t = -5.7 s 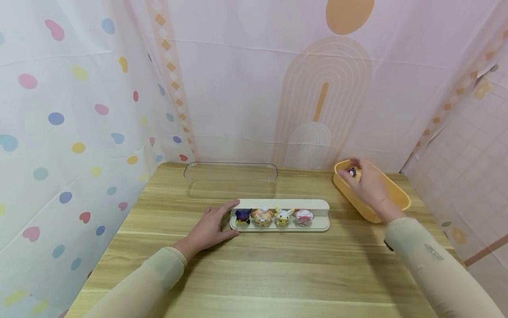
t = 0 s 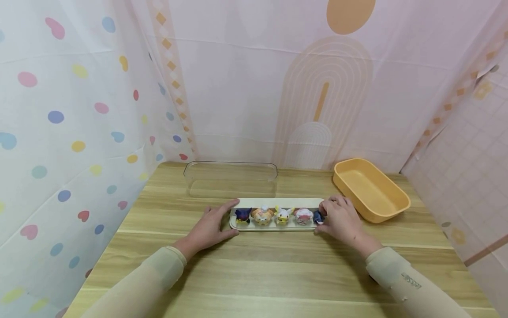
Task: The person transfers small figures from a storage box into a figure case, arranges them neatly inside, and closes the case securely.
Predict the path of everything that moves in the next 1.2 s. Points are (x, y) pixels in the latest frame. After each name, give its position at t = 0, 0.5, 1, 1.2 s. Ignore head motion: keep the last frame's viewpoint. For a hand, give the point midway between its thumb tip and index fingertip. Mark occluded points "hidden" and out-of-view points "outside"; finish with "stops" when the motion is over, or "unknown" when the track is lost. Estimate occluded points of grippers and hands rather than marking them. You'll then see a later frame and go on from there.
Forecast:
right hand: (307, 223) (307, 224) (307, 188) unknown

